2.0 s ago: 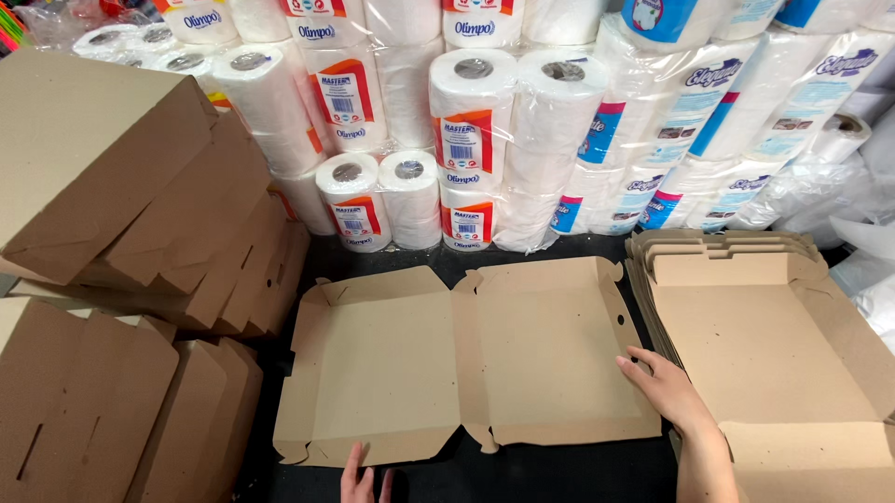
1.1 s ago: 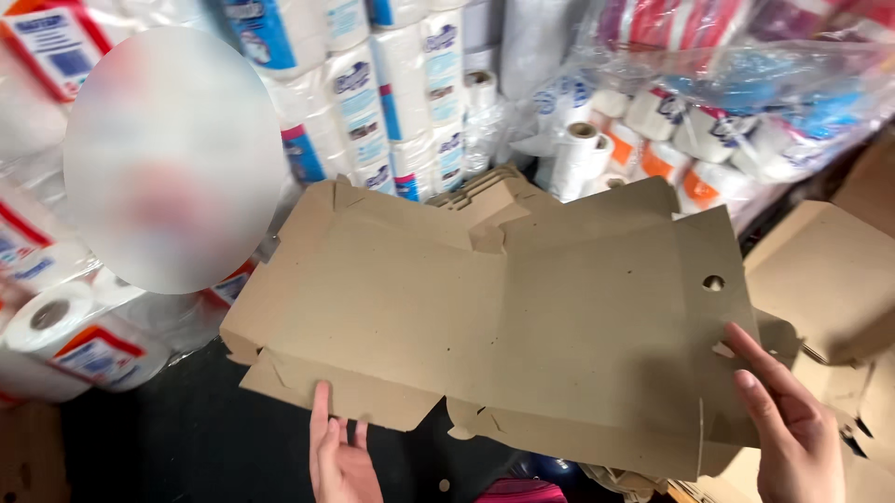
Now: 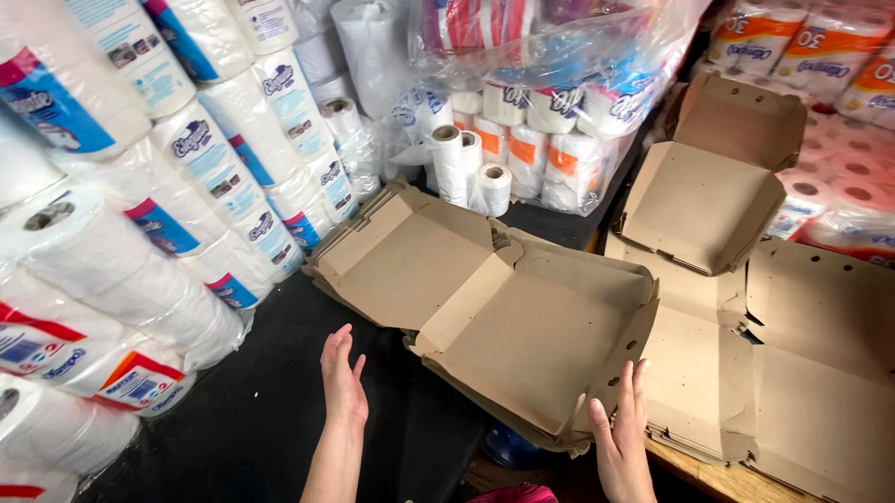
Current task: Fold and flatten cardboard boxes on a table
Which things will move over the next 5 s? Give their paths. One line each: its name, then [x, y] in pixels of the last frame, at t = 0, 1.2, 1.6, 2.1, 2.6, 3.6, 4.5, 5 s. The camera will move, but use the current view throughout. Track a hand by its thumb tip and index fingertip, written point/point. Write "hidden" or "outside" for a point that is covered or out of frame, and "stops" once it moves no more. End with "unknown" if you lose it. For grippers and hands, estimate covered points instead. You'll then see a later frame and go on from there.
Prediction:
brown cardboard box: outside outside outside outside outside [194, 409] [205, 399] [180, 395]
left hand: [342, 337]/[349, 325] outside outside outside outside [266, 431]/[190, 414] [259, 413]/[187, 389] [261, 426]/[192, 405]
right hand: [596, 404]/[630, 363] outside outside unknown

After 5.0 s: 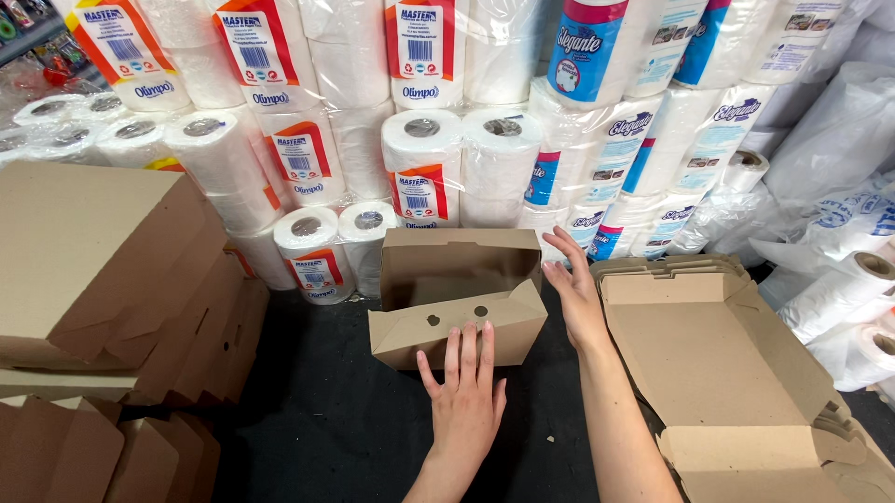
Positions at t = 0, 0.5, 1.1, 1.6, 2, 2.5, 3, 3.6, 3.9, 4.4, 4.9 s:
left hand: [500, 379]/[488, 327] [504, 384]/[491, 334] [522, 371]/[519, 327] [524, 387]/[521, 337] [519, 378]/[512, 327] [506, 379]/[503, 323] [389, 339]/[390, 352] [395, 359]/[408, 368] [376, 341]/[391, 342] [371, 330]/[369, 337] [359, 344]/[363, 346]
right hand: [541, 266]/[535, 243] [572, 304]/[561, 283] [545, 327]/[539, 326] [539, 331]/[539, 348] [574, 317]/[554, 329] [521, 377]/[553, 346] [523, 376]/[552, 349] [517, 390]/[549, 353] [517, 384]/[549, 348] [521, 378]/[556, 344] [568, 296]/[566, 285]

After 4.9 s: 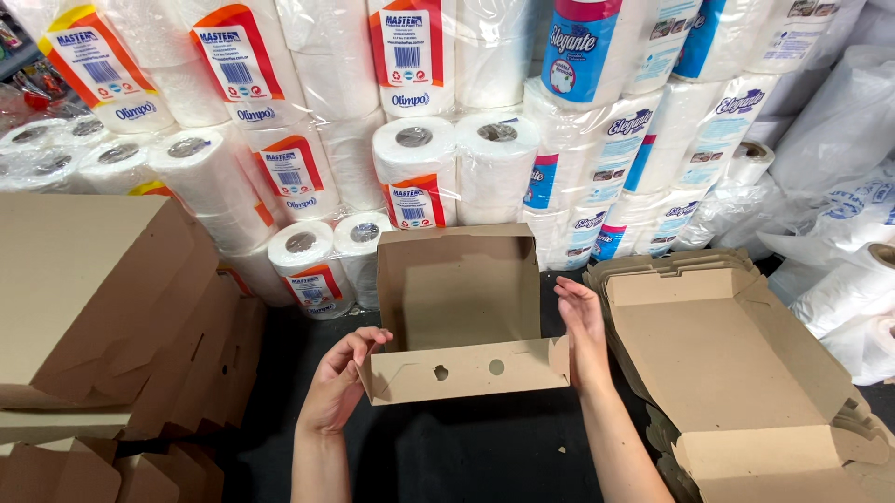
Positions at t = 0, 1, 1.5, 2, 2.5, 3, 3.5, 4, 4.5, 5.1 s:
brown cardboard box: [461, 319] [553, 334] [540, 357] [529, 352] [526, 352] [522, 353] [521, 352] [520, 346] [523, 344] [528, 354]
left hand: [355, 365]/[360, 365] [377, 354]/[379, 362] [554, 463]/[546, 412] [503, 439]/[519, 436] [505, 419]/[513, 422] [493, 419]/[503, 436] [496, 415]/[497, 435] [500, 417]/[501, 434] [517, 416]/[512, 426] [487, 422]/[496, 428]
right hand: [568, 301]/[566, 289] [681, 342]/[660, 327] [642, 385]/[649, 363] [564, 408]/[622, 368] [548, 437]/[544, 422] [535, 432]/[531, 428] [535, 435]/[525, 431] [535, 432]/[529, 433] [531, 433]/[525, 436] [561, 439]/[549, 409]

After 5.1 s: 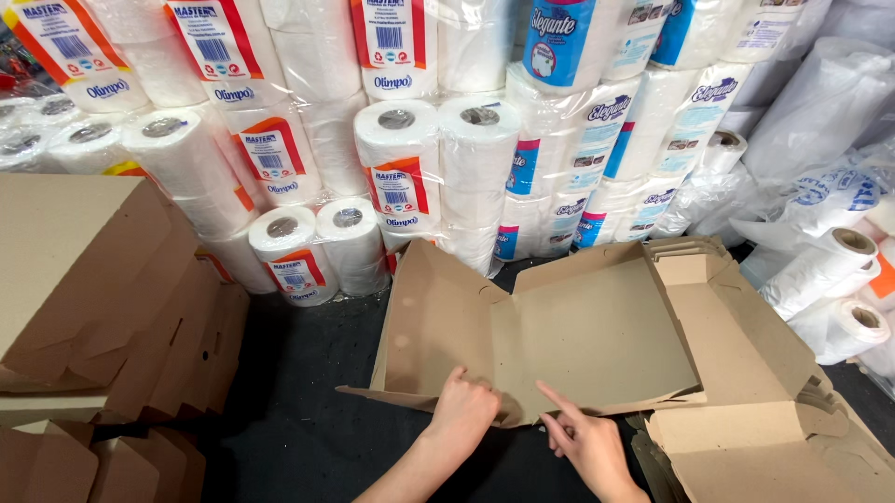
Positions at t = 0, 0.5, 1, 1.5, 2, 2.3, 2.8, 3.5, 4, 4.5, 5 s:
brown cardboard box: [510, 342] [413, 369] [389, 362] [393, 360] [391, 363] [388, 365] [403, 377] [398, 324] [400, 351] [413, 354] [408, 352]
left hand: [469, 409]/[478, 415] [370, 445]/[375, 450] [455, 420]/[457, 423] [470, 419]/[486, 410] [510, 415]/[505, 423] [511, 419]/[508, 428] [444, 276]/[440, 279] [325, 244]/[348, 226] [284, 395]/[270, 370] [406, 428]/[397, 421] [406, 439]/[414, 431]
right hand: [541, 423]/[530, 394] [508, 431]/[514, 436] [496, 432]/[491, 415] [525, 422]/[519, 424] [546, 420]/[539, 421] [540, 400]/[561, 365] [572, 372]/[551, 331] [547, 355]/[552, 308] outside/[448, 442] [526, 396]/[521, 401] [524, 384]/[521, 384]

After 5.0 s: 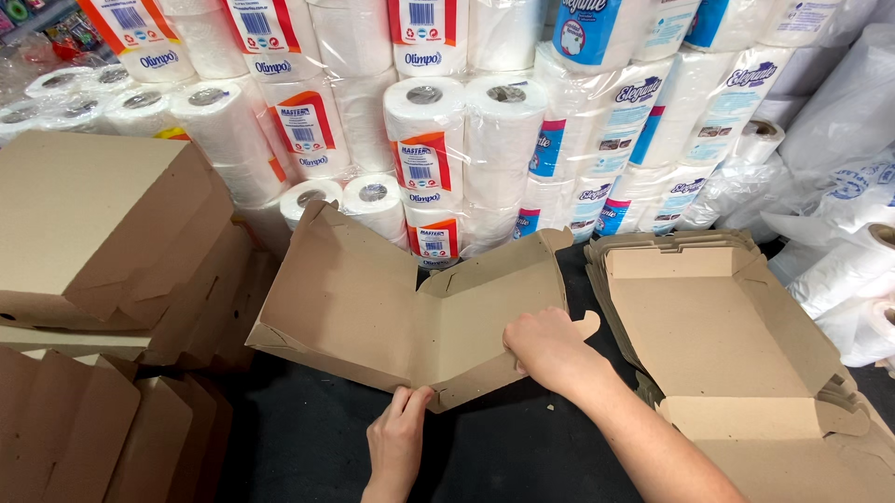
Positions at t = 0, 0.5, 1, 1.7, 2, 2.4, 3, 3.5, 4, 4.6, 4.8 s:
brown cardboard box: [427, 321] [432, 318] [499, 328] [527, 327] [521, 333] [519, 334] [516, 336] [458, 375] stops
left hand: [420, 404]/[429, 396] [429, 396]/[438, 397] [468, 399]/[469, 399] [449, 393]/[442, 399] [399, 405]/[394, 404] [365, 399]/[374, 391] [334, 410]/[346, 410] [272, 433]/[270, 419] [342, 401]/[317, 375] [351, 491]/[321, 472] [370, 501]/[341, 488]
right hand: [538, 360]/[535, 359] [541, 349]/[531, 356] [638, 368]/[620, 370] [483, 391]/[465, 363] [465, 405]/[445, 399] [461, 393]/[448, 397] [455, 393]/[443, 397] [379, 491]/[370, 484] [525, 379]/[545, 332] [625, 375]/[628, 373] [620, 375]/[630, 358]

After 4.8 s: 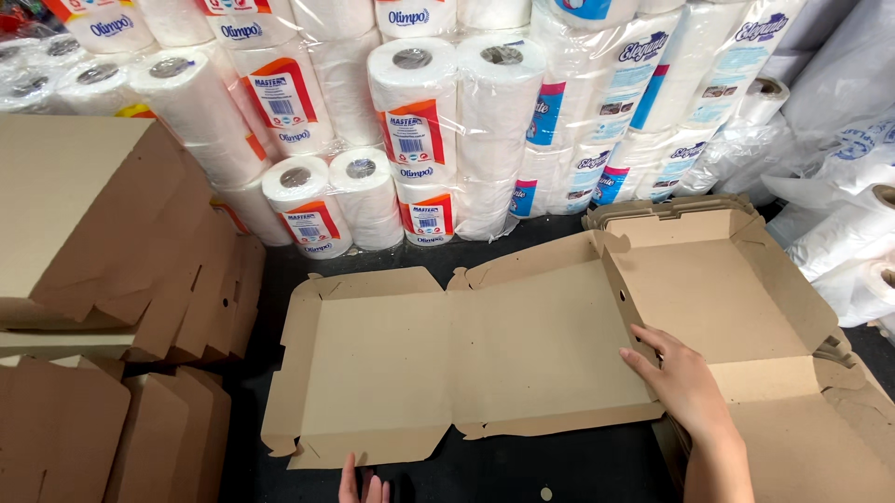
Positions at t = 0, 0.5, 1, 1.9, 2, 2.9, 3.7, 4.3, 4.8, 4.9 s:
brown cardboard box: [456, 356] [538, 363] outside outside outside [678, 476] stops
brown cardboard box: [21, 426] [21, 426] [21, 426] [21, 426] [21, 426] [21, 426] [21, 426] outside outside outside
left hand: [376, 478]/[346, 465] [410, 459]/[384, 420] [586, 321]/[585, 293] [687, 342]/[672, 308] [755, 431]/[765, 390] outside/[730, 468] outside outside outside outside
right hand: [624, 347]/[633, 328] [819, 465]/[794, 412] outside outside outside outside outside/[279, 492] outside [129, 431]/[77, 293] [220, 406]/[183, 250]

